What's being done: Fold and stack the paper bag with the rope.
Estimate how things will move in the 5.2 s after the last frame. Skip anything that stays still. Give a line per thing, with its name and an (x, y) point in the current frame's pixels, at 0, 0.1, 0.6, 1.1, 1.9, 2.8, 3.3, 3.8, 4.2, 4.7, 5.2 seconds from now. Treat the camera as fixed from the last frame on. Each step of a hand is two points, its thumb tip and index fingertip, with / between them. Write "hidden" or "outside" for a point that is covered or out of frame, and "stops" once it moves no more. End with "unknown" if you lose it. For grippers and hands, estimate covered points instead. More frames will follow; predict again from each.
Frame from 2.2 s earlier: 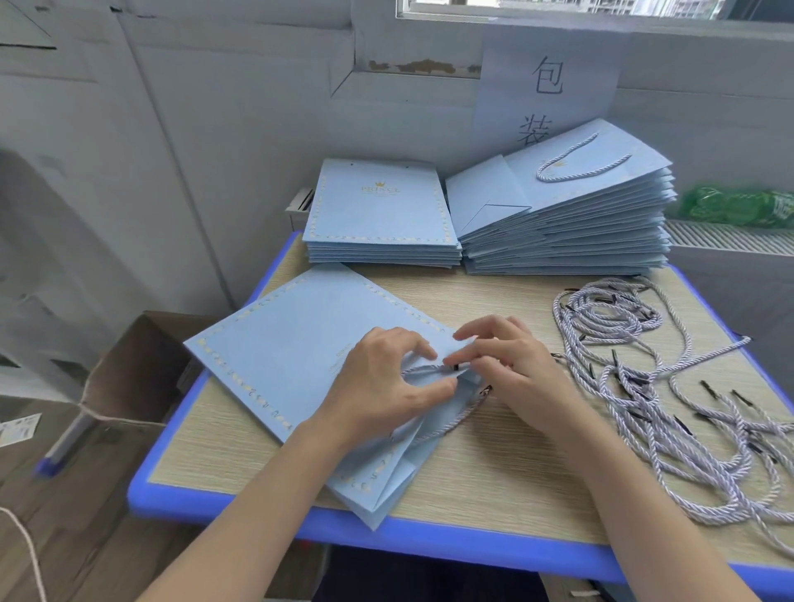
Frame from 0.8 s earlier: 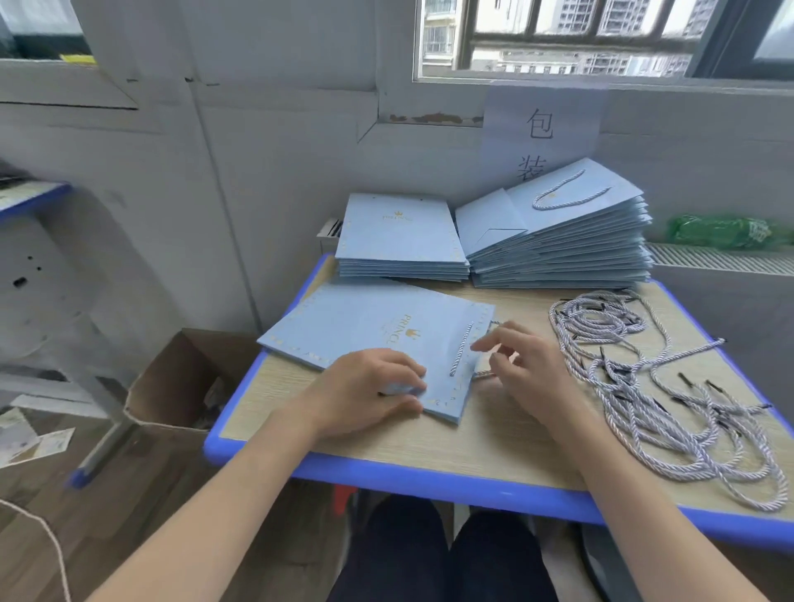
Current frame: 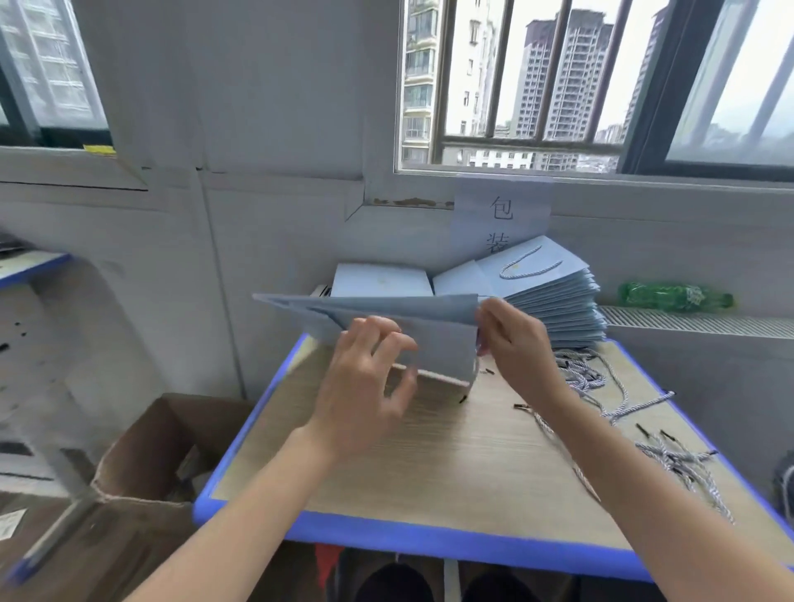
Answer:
light blue paper bag: (391, 325) (386, 332) (365, 419) (347, 394) (370, 393) (369, 391) (363, 386) (361, 379) (350, 391) (357, 406) (357, 415)
silver twisted rope handle: (471, 379) (482, 384) (462, 410) stops
silver twisted rope handle: hidden hidden hidden (543, 385) (502, 393) (443, 422) (422, 404) (436, 410) (425, 388) (432, 405) (436, 398)
left hand: (411, 360)/(407, 347) (430, 357)/(425, 341) (475, 458)/(461, 413) (436, 432)/(426, 400) (455, 444)/(443, 396) (439, 434)/(422, 406) (409, 412)/(407, 424) (422, 419)/(414, 400) (394, 392)/(408, 379) (452, 414)/(429, 393) (457, 444)/(439, 399)
right hand: (479, 312)/(475, 330) (493, 288)/(488, 314) (526, 404)/(524, 400) (525, 393)/(521, 388) (468, 382)/(463, 379) (417, 420)/(410, 426) (415, 411)/(414, 421) (461, 417)/(475, 422) (478, 402)/(473, 409) (456, 407)/(456, 404) (450, 402)/(449, 400)

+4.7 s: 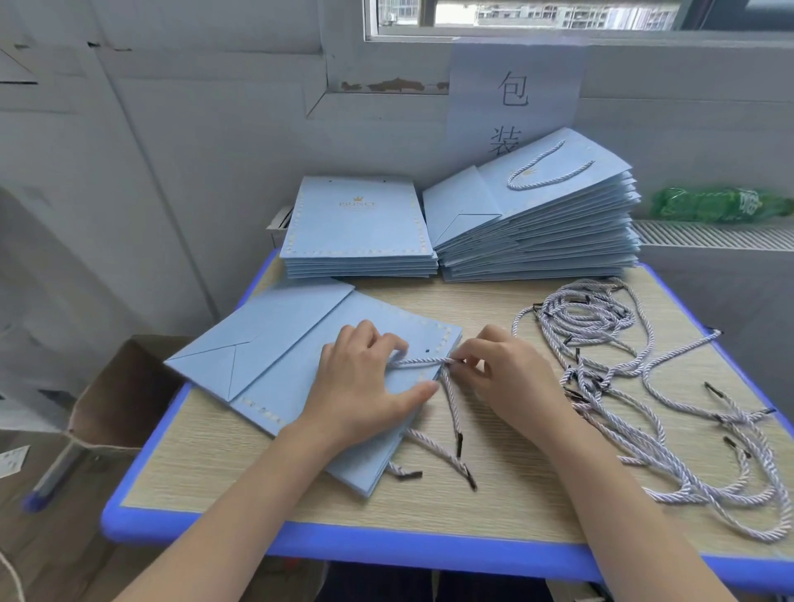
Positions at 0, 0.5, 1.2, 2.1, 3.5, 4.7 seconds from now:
light blue paper bag: (316, 372) (315, 385) (313, 386) (304, 363) (408, 217) (440, 243)
silver twisted rope handle: (452, 407) (452, 407) (452, 407) (452, 407) hidden (327, 176)
silver twisted rope handle: (416, 364) (420, 356) (401, 365) (391, 357) (506, 46) (533, 207)
left hand: (439, 383)/(412, 347) (445, 422)/(424, 356) (431, 392)/(414, 366) (413, 365)/(396, 364) (416, 42)/(409, 61) (310, 219)/(304, 230)
right hand: (447, 364)/(447, 359) (439, 358)/(437, 356) (429, 356)/(418, 358) (441, 365)/(454, 374) (456, 89)/(488, 79) (532, 224)/(532, 256)

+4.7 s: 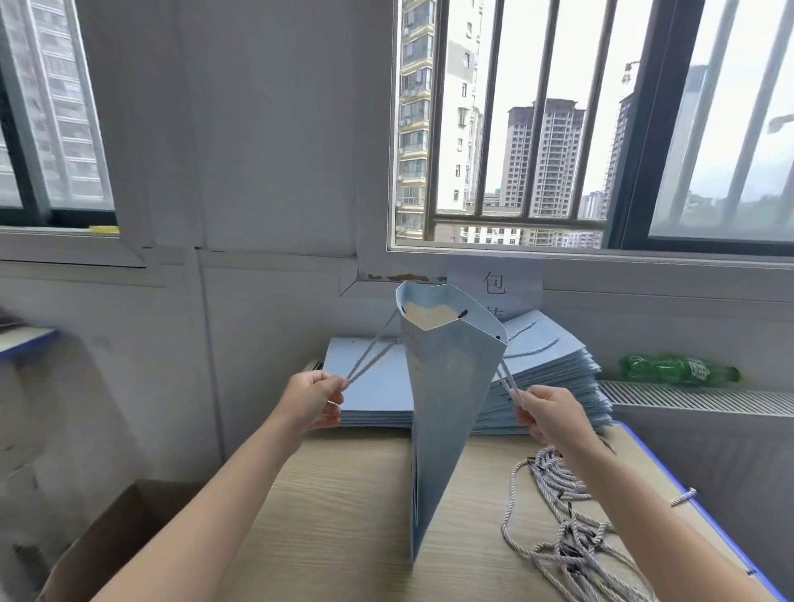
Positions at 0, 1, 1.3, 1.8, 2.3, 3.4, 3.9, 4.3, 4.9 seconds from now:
light blue paper bag: (444, 403) (439, 391) (405, 433) (420, 540) (418, 537) (425, 534) (386, 569) (395, 414) (483, 350)
silver twisted rope handle: (509, 382) (430, 379) (400, 415) (414, 542) (414, 542) (414, 542) (414, 542) (420, 387) (487, 344)
left hand: (346, 382)/(342, 390) (385, 330)/(392, 327) (370, 320)/(350, 320) (362, 461)/(351, 442) (412, 467)/(408, 428) (453, 457)/(457, 440) (399, 500)/(367, 467) (410, 368)/(393, 333) (456, 396)/(464, 372)
right hand: (513, 390)/(515, 416) (459, 319)/(503, 353) (480, 305)/(475, 338) (478, 445)/(479, 418) (425, 464)/(416, 429) (458, 445)/(449, 437) (447, 462)/(448, 467) (471, 357)/(465, 336) (457, 383)/(440, 366)

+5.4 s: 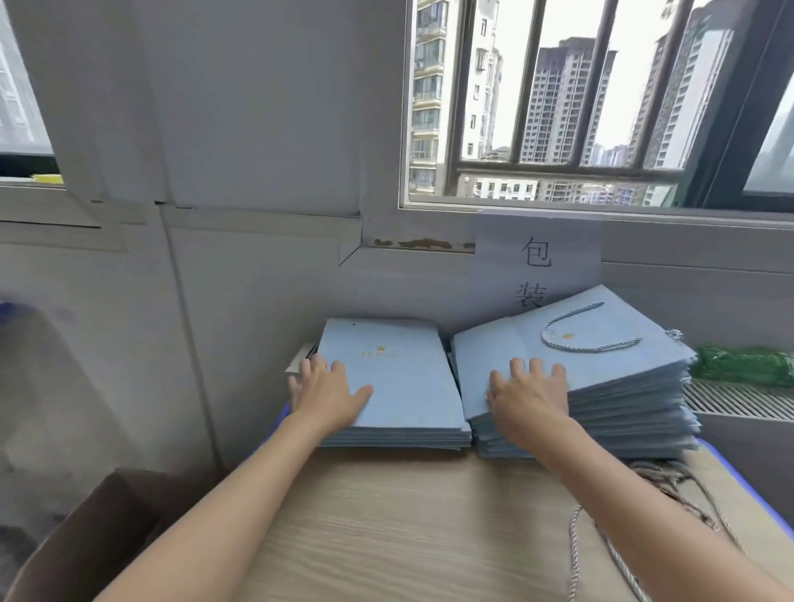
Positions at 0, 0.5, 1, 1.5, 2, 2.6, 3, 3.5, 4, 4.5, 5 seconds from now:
light blue paper bag: (387, 372) (371, 398) (382, 581) outside outside outside outside outside outside outside (288, 601)
left hand: (369, 380)/(340, 365) (332, 417)/(287, 366) (376, 527)/(357, 457) outside/(470, 554) outside outside/(417, 552) outside/(403, 593) outside/(408, 579) outside/(401, 571) outside outside
right hand: (498, 385)/(500, 375) (481, 385)/(471, 371) (514, 454)/(523, 413) (555, 582)/(568, 581) outside (487, 565)/(475, 562) (464, 582)/(479, 555) outside outside outside outside

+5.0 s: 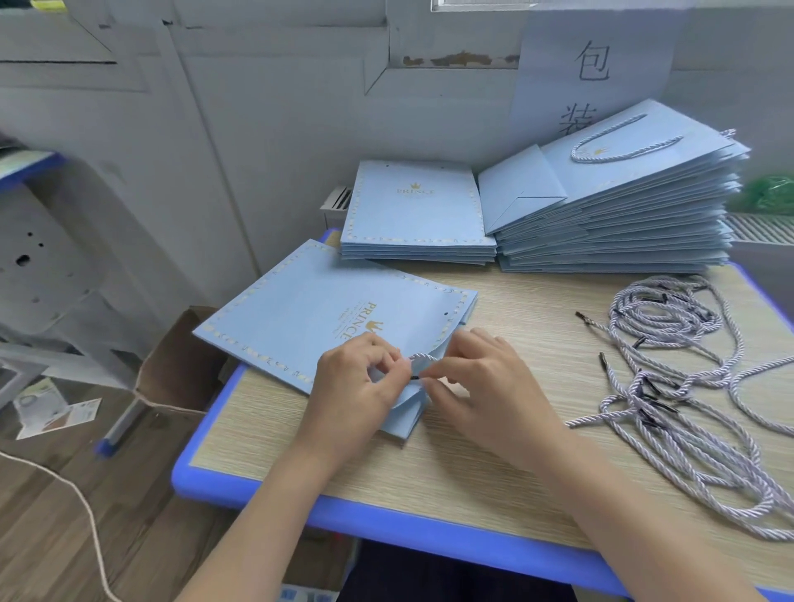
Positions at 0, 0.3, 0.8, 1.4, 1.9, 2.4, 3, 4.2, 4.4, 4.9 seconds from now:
light blue paper bag: (341, 329) (343, 330) (337, 328) (343, 346) (345, 361) (349, 371) (350, 354) (357, 324) (341, 303) (401, 277)
silver twisted rope handle: (424, 359) (424, 354) (456, 359) (452, 351) (466, 334) (463, 346) (441, 397) (474, 335) (523, 336) (563, 281)
left hand: (406, 360)/(394, 388) (412, 361)/(412, 370) (446, 348)/(435, 335) (475, 363)/(454, 341) (493, 401)/(471, 343) (488, 397)/(468, 352) (454, 336)/(434, 367) (441, 364)/(432, 355) (437, 284)/(433, 291) (466, 274)/(475, 258)
right hand: (423, 376)/(420, 386) (409, 369)/(417, 374) (515, 352)/(515, 367) (470, 362)/(478, 353) (487, 343)/(486, 333) (466, 357)/(474, 356) (476, 345)/(480, 350) (518, 348)/(502, 321) (514, 332)/(511, 271) (513, 243)/(516, 261)

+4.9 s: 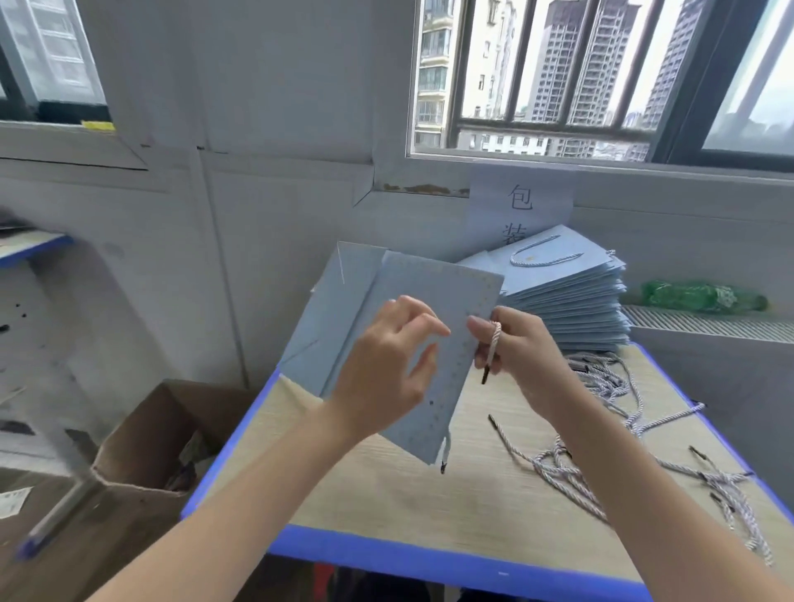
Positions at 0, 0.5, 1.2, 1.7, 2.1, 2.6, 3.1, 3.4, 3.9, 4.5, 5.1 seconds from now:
light blue paper bag: (387, 345) (340, 440) (354, 400) (366, 393) (364, 397) (363, 396) (359, 389) (361, 388) (355, 388) (352, 393) (361, 422)
silver twisted rope handle: (493, 345) (426, 452) stops
silver twisted rope handle: hidden (539, 458) (485, 409) (467, 417) (451, 431) (438, 433) (446, 424) (412, 404) (420, 419) (417, 406) (430, 413)
left hand: (434, 343)/(440, 332) (463, 444)/(440, 399) (428, 446)/(416, 396) (440, 458)/(428, 409) (436, 454)/(419, 404) (433, 450)/(418, 410) (415, 416)/(395, 427) (400, 404)/(389, 430) (413, 424)/(408, 398) (407, 391)/(416, 381) (463, 444)/(442, 404)
right hand: (466, 324)/(468, 335) (495, 405)/(496, 410) (467, 392)/(468, 387) (429, 410)/(424, 409) (420, 423)/(426, 433) (404, 430)/(401, 431) (450, 401)/(435, 406) (404, 420)/(405, 426) (468, 401)/(480, 413) (449, 415)/(452, 419) (456, 393)/(457, 394)

